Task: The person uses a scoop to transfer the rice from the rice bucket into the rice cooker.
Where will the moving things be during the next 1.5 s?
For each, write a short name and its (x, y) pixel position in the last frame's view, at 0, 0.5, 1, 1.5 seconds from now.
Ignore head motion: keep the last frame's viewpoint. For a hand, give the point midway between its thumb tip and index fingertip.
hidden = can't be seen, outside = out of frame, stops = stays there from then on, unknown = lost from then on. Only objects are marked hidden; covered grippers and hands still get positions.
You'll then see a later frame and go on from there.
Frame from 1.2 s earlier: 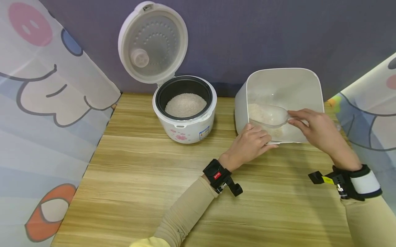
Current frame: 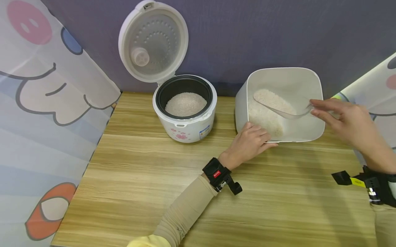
clear plastic scoop: (295, 108) (283, 94) (249, 79) (230, 70)
right hand: (317, 105) (307, 91) (266, 73) (242, 63)

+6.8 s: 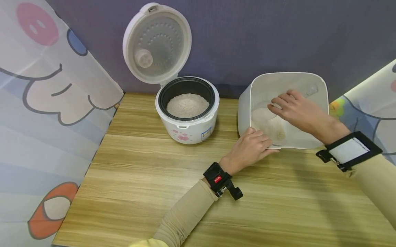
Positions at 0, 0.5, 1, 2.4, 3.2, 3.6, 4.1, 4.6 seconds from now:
clear plastic scoop: (272, 114) (272, 123) (273, 125) (282, 125) (288, 118) (290, 114) (292, 112) (291, 95)
left hand: (275, 151) (275, 151) (276, 152) (276, 150) (277, 144) (278, 138) stops
right hand: (280, 106) (282, 121) (283, 125) (295, 125) (306, 116) (311, 113) (313, 111) (313, 93)

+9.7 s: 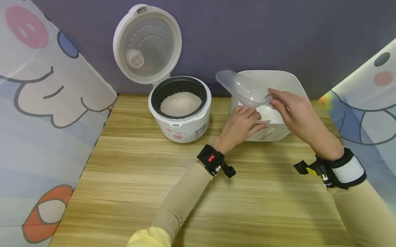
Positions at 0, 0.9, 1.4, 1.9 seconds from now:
clear plastic scoop: (254, 92) (241, 145) (238, 149) (237, 145)
left hand: (266, 123) (220, 164) (196, 160) (189, 157)
right hand: (273, 94) (255, 148) (251, 156) (248, 155)

